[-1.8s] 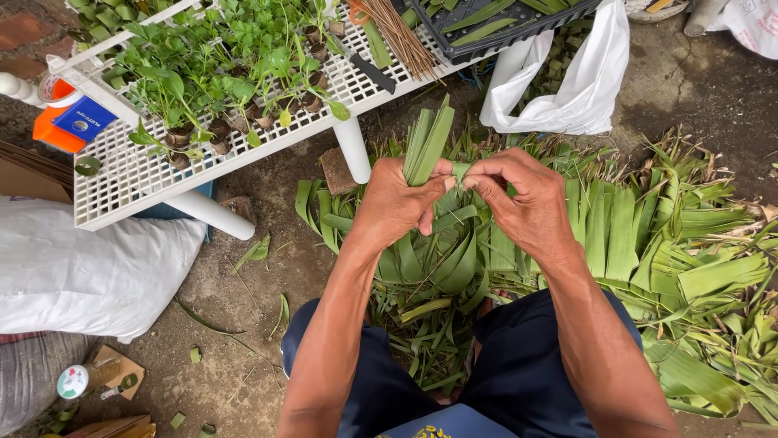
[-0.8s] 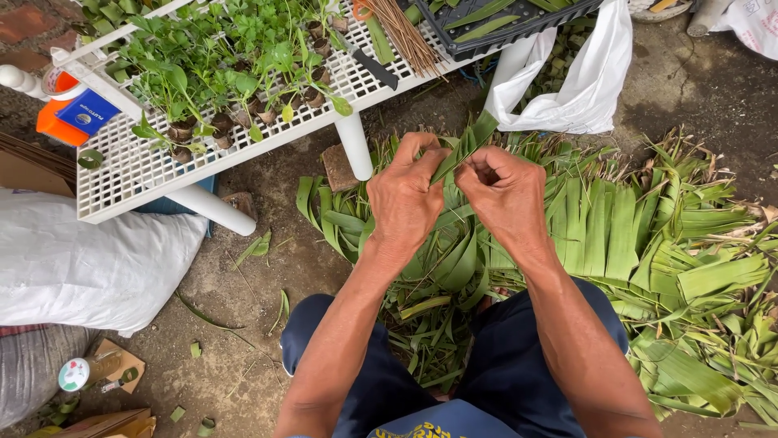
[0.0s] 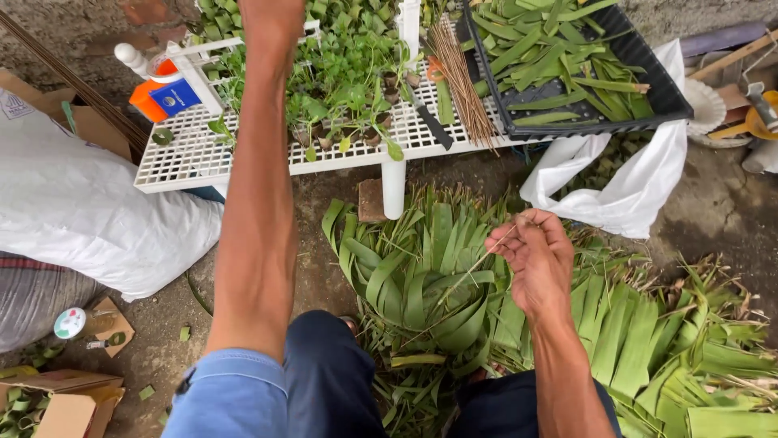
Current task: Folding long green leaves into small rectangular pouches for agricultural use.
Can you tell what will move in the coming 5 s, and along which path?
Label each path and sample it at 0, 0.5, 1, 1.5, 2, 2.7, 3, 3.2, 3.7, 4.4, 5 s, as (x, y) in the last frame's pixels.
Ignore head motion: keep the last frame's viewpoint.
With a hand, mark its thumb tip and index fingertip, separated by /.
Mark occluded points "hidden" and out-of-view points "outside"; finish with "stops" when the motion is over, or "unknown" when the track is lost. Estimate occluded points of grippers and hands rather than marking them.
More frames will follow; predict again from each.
bundle of green leaf strips: (482, 206) (469, 197) (490, 228) (486, 212) (475, 205) (475, 206) (480, 215) (462, 201) (481, 215) (477, 211) (460, 195)
thin wooden stick: (477, 264) (554, 233) hidden hidden hidden hidden hidden hidden hidden hidden hidden
green leaf strip pouch: hidden hidden (527, 231) (522, 222) (513, 225) (512, 231) (526, 239) (507, 239) (510, 242) (511, 241) (498, 225)
left hand: outside (486, 217)/(489, 205) (511, 262)/(504, 251) (513, 241)/(503, 244) (496, 237)/(485, 244) (497, 240)/(492, 240) (503, 248)/(496, 251) (493, 236)/(494, 220) (495, 240)/(504, 224) (503, 254)/(501, 239) (494, 233)/(489, 224)
right hand: (524, 220)/(523, 217) (538, 214)/(546, 208) (549, 232)/(553, 216) (574, 224)/(584, 208) (539, 225)/(529, 243) (541, 227)/(560, 203) (543, 232)/(541, 220) (518, 243)/(524, 234) (506, 237)/(520, 226) (522, 240)/(525, 234) (541, 237)/(529, 215)

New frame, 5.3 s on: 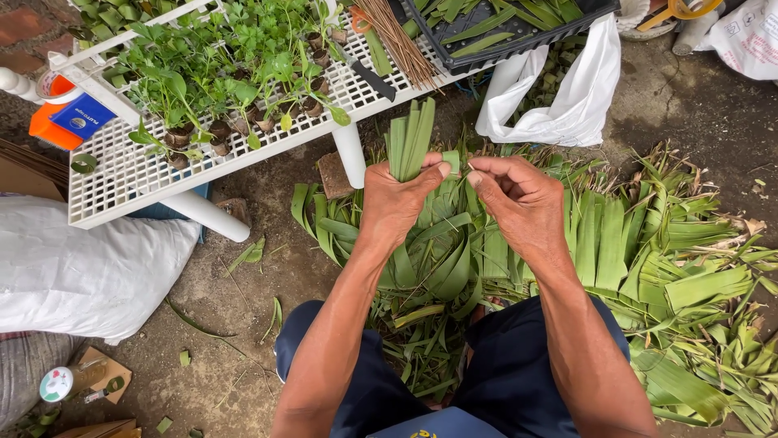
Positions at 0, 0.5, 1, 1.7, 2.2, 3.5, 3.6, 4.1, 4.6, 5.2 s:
bundle of green leaf strips: (410, 144) (441, 160) (439, 158) (438, 156) (456, 161) outside (268, 51) (428, 180) (391, 183) (384, 189)
thin wooden stick: hidden hidden hidden hidden hidden (466, 180) (463, 179) (471, 178) (448, 178) (430, 197)
green leaf strip pouch: (451, 162) (461, 165) (464, 162) (469, 182) (469, 173) hidden hidden hidden hidden hidden
left hand: (450, 167)/(441, 155) (455, 172)/(456, 185) (452, 175)/(444, 204) (452, 193)/(459, 185) (457, 187)/(465, 178) outside/(249, 10) (286, 38)/(312, 63) (462, 207)/(454, 215) (430, 203)/(424, 187) (407, 199)/(409, 176)
right hand: (476, 176)/(477, 160) (471, 183)/(471, 168) (472, 172)/(468, 164) (476, 182)/(471, 179) (478, 184)/(472, 178) (488, 143)/(486, 136) (488, 143)/(485, 137) (497, 149)/(497, 142) (458, 190)/(452, 181) (443, 206)/(441, 206)

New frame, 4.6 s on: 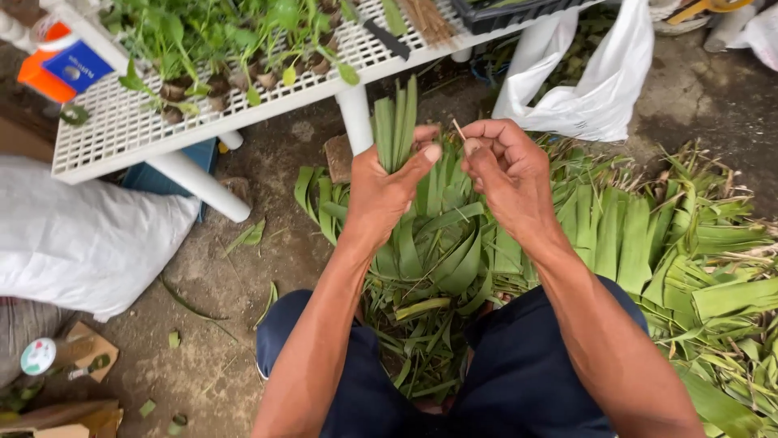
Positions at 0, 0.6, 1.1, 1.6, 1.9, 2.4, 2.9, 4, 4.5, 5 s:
bundle of green leaf strips: (395, 131) (387, 142) (426, 165) (434, 178) (427, 173) (417, 162) (438, 161) (399, 139) (433, 148) (429, 142)
thin wooden stick: (461, 131) (439, 153) (507, 153) (496, 149) (493, 151) (496, 163) hidden hidden hidden (511, 169)
green leaf strip pouch: hidden hidden hidden hidden hidden hidden hidden (419, 132) (476, 151) (470, 160)
left hand: (439, 155)/(433, 140) (412, 152)/(416, 130) (447, 179)/(452, 171) (456, 182)/(460, 195) (453, 180)/(469, 194) (445, 174)/(439, 180) (451, 192)/(434, 168) (428, 157)/(431, 149) (462, 172)/(464, 171) (462, 165)/(467, 172)
right hand: (472, 145)/(466, 135) (454, 164)/(451, 164) (481, 138)/(492, 117) (479, 140)/(475, 138) (476, 140)/(474, 142) (466, 150)/(479, 136) (454, 172)/(451, 166) (478, 165)/(475, 159) (504, 136)/(518, 131) (492, 148)/(490, 131)

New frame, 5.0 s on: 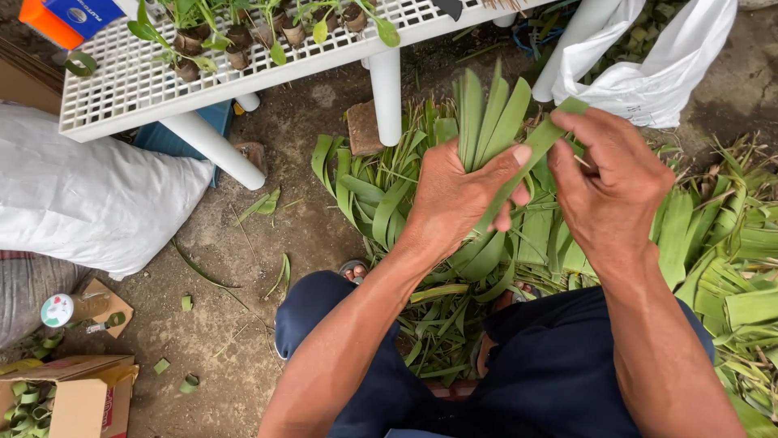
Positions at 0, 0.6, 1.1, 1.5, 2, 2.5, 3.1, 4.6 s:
bundle of green leaf strips: (486, 124) (453, 115) (483, 123) (473, 121) (470, 112) (490, 121) (469, 106) (484, 117)
thin wooden stick: (581, 162) hidden hidden hidden hidden hidden (518, 146) hidden
green leaf strip pouch: (532, 148) (523, 147) (530, 150) (532, 154) (520, 149) (531, 166) (506, 130) (509, 136)
left hand: (526, 155)/(527, 162) (504, 145)/(495, 115) (510, 148)/(516, 125) (527, 165)/(516, 147) (517, 159)/(478, 148) (527, 177)/(470, 147) (502, 142)/(484, 153) (502, 155)/(501, 140)
right hand: (560, 135)/(562, 114) (539, 146)/(548, 132) (539, 149)/(540, 140) (550, 146)/(547, 143) (548, 145)/(543, 140) (550, 151)/(529, 150) (527, 153)/(524, 143) (515, 159)/(514, 146)

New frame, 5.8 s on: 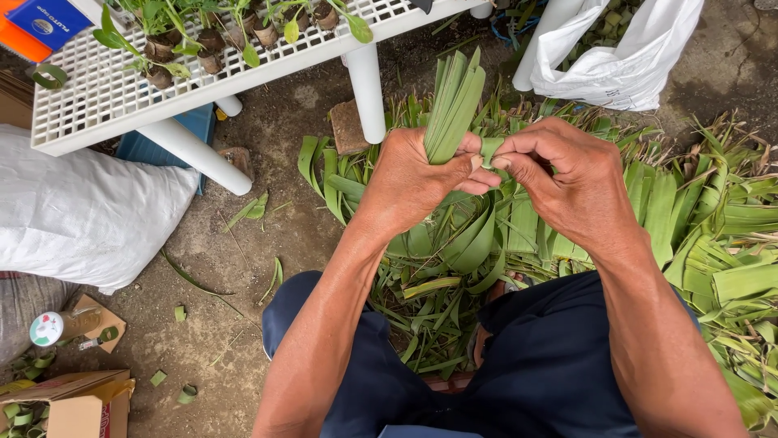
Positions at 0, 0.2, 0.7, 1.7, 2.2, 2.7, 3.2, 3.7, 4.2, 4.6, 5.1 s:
bundle of green leaf strips: (451, 109) (445, 103) (471, 98) outside outside (327, 6) (316, 48) (358, 106) (399, 126) (391, 86) (422, 94)
thin wooden stick: hidden hidden hidden (498, 151) hidden hidden hidden hidden hidden hidden (526, 134)
green leaf strip pouch: (492, 151) (490, 134) (475, 115) hidden hidden hidden hidden hidden hidden hidden hidden
green leaf strip pouch: hidden hidden hidden hidden hidden hidden hidden (406, 101) (453, 137) (469, 128) (473, 136)
left hand: (478, 159)/(486, 149) (478, 152)/(483, 136) (457, 129)/(465, 120) outside outside (374, 13)/outside (340, 29)/(352, 16) (406, 137)/(408, 128) (447, 172)/(435, 168) (432, 123)/(433, 149) (454, 135)/(470, 119)
right hand: (508, 161)/(498, 149) (506, 151)/(499, 135) (494, 121)/(478, 121) (518, 98)/(509, 88) (512, 87)/(493, 80) (525, 69)/(522, 61) (408, 150)/(402, 147) (457, 101)/(472, 44) (479, 93)/(467, 71) (491, 118)/(494, 99) (479, 140)/(489, 117)

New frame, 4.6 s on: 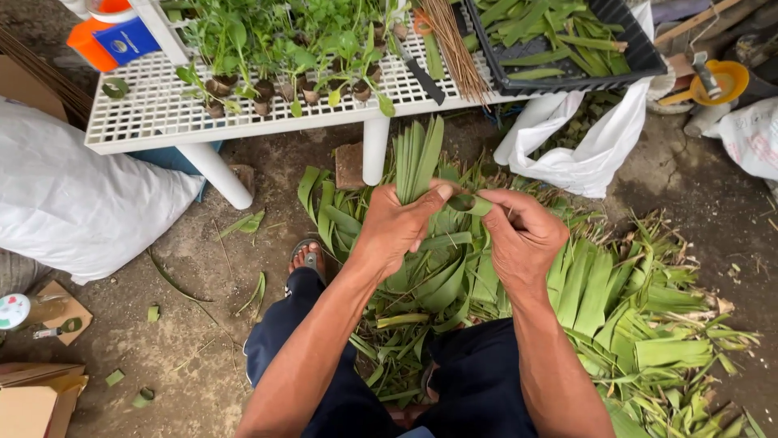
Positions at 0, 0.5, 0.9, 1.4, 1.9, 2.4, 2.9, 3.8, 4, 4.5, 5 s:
bundle of green leaf strips: (417, 163) (440, 176) (432, 173) (433, 178) (420, 167) (432, 175) (466, 191) (436, 178) (437, 179) (480, 193) (486, 215)
thin wooden stick: hidden (507, 215) (501, 212) (494, 209) (476, 208) (457, 207) hidden hidden hidden hidden hidden
green leaf strip pouch: (469, 204) (471, 210) (466, 211) (459, 207) (450, 194) (453, 194) (456, 200) (460, 211) (460, 212) (460, 205) (460, 198)
left hand: (442, 194)/(439, 212) (458, 208)/(471, 199) (471, 217)/(457, 198) (452, 216)/(448, 207) (449, 202)/(441, 193) (442, 207)/(441, 206) (448, 209)/(454, 204) (436, 224)/(447, 221) (434, 224)/(445, 222) (443, 218)/(458, 206) (444, 207)/(460, 207)
right hand: (485, 202)/(490, 190) (474, 213)/(483, 197) (470, 211)/(472, 203) (465, 205)/(469, 197) (475, 208)/(470, 193) (462, 217)/(467, 199) (457, 215)/(457, 203) (467, 215)/(465, 213) (462, 215)/(463, 214) (467, 210)/(462, 209) (459, 217)/(462, 208)

